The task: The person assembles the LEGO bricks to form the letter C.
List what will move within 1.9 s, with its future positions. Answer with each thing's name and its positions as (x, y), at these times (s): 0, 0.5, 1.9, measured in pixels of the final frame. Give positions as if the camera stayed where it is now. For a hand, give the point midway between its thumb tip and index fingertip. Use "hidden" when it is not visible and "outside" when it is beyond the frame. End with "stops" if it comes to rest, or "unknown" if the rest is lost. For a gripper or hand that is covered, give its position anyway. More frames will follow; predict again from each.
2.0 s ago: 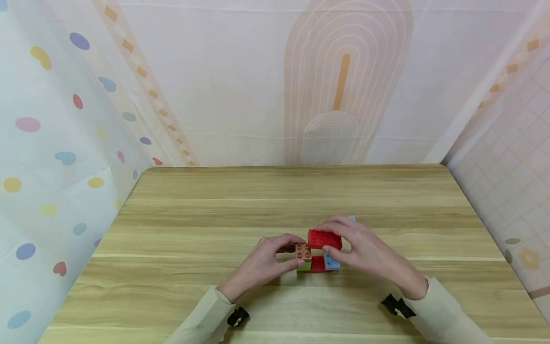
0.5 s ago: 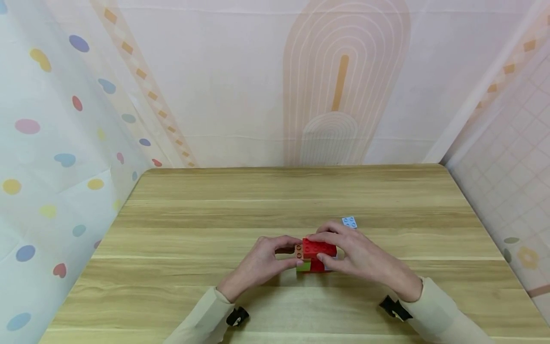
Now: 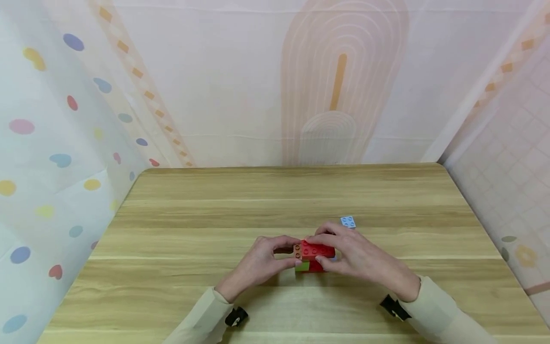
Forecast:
right hand: (299, 249) (299, 248) (332, 218)

